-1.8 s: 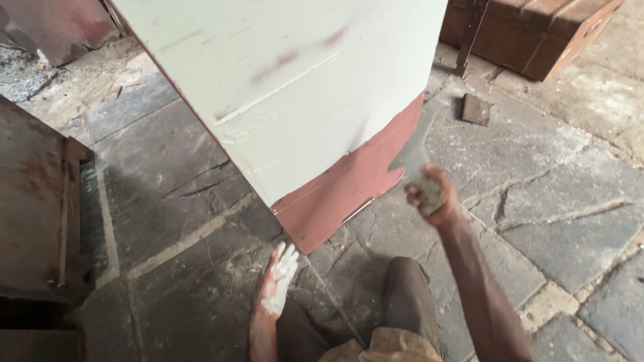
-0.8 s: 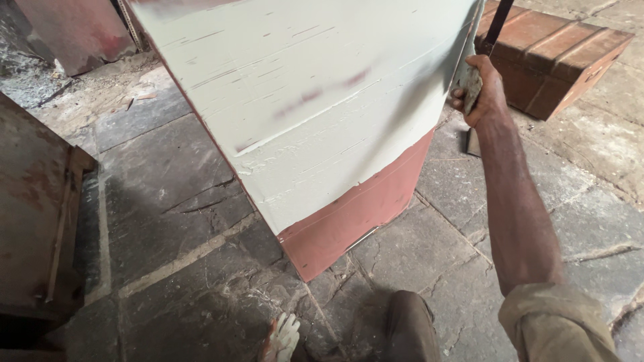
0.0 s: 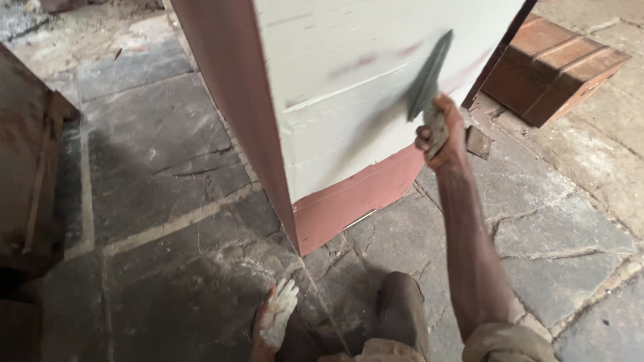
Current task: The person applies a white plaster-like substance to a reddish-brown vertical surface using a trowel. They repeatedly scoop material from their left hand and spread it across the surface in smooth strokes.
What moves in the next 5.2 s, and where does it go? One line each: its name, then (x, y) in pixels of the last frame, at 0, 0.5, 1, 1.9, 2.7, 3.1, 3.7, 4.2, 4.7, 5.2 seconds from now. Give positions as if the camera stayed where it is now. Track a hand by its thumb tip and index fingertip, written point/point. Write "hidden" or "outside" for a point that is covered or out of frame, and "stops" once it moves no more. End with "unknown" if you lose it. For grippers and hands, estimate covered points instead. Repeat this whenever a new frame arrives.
wide-bladed putty trowel: (431, 96) (261, 172) (294, 257) (339, 315) (375, 272) (385, 283) (372, 288) (336, 324) (366, 297) (335, 334)
left hand: (271, 290)/(284, 281) (235, 245)/(248, 226) (258, 248)/(288, 224) (320, 249)/(334, 233) (348, 233)/(363, 227) (298, 254)/(317, 247) (311, 270)/(330, 259) (305, 293)/(320, 307) (300, 275)/(311, 267) (310, 270)/(320, 281)
right hand: (435, 101)/(430, 96) (288, 182)/(276, 159) (328, 295)/(303, 250) (371, 307)/(340, 313) (439, 296)/(404, 281) (438, 295)/(407, 275) (392, 297)/(366, 276) (372, 341)/(338, 317) (391, 313)/(361, 295) (373, 343)/(341, 325)

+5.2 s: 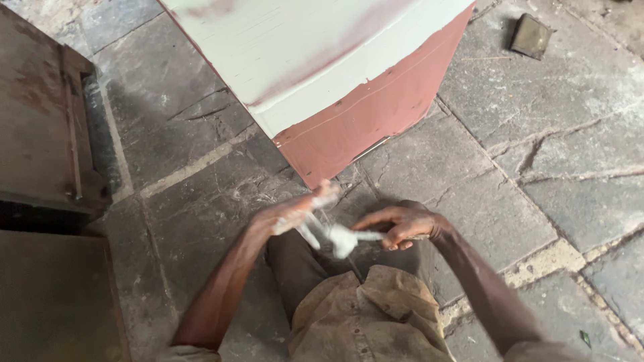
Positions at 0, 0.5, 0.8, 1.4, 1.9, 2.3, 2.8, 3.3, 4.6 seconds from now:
wide-bladed putty trowel: (352, 237) (348, 240) (372, 205) (466, 62) (464, 59) (440, 67) (346, 116) (277, 142) (358, 221)
left hand: (315, 183)/(335, 190) (337, 189)/(354, 205) (305, 177)/(325, 178) (305, 235)/(322, 232) (307, 239)/(324, 236) (308, 241)/(325, 237) (271, 263)/(288, 251) (229, 276)/(245, 259) (246, 198)/(308, 187)
right hand: (389, 245)/(359, 229) (377, 245)/(351, 231) (399, 214)/(372, 210) (472, 68)/(466, 64) (467, 64)/(472, 48) (435, 79)/(447, 64) (338, 127)/(359, 113) (259, 150)/(291, 138) (376, 223)/(353, 217)

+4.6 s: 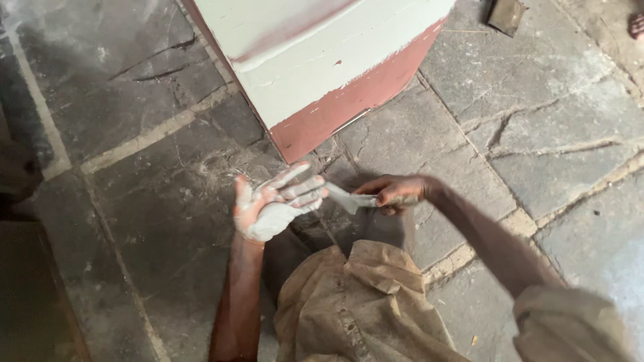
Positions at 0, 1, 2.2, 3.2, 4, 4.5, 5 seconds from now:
wide-bladed putty trowel: (354, 200) (440, 93) (410, 46) (446, 60) (453, 30) (340, 82) (298, 146)
left hand: (241, 175)/(309, 164) (294, 179)/(302, 174) (288, 205)/(295, 205) (341, 169)/(342, 172) (288, 208)/(296, 205) (263, 222)/(272, 216) (235, 162)/(264, 151)
right hand: (375, 204)/(347, 194) (449, 110)/(438, 101) (398, 50)/(421, 48) (440, 74)/(453, 55) (441, 48)/(457, 34) (322, 99)/(348, 88) (307, 185)/(308, 139)

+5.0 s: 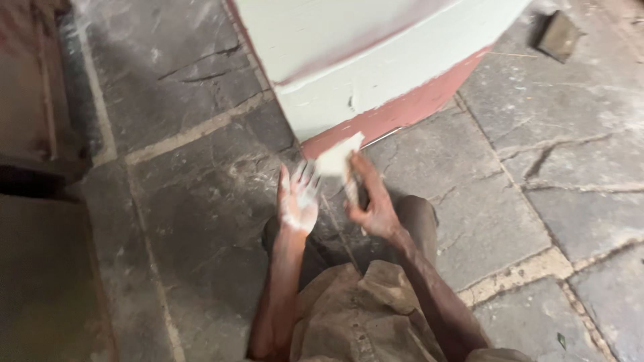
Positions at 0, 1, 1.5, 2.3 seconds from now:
wide-bladed putty trowel: (342, 165) (429, 199) (489, 83) (522, 68)
left hand: (280, 176)/(306, 166) (324, 160)/(376, 150) (312, 186)/(345, 183) (329, 156)/(363, 146)
right hand: (348, 203)/(353, 159) (439, 215)/(418, 203) (482, 121)/(500, 90) (510, 120)/(507, 90)

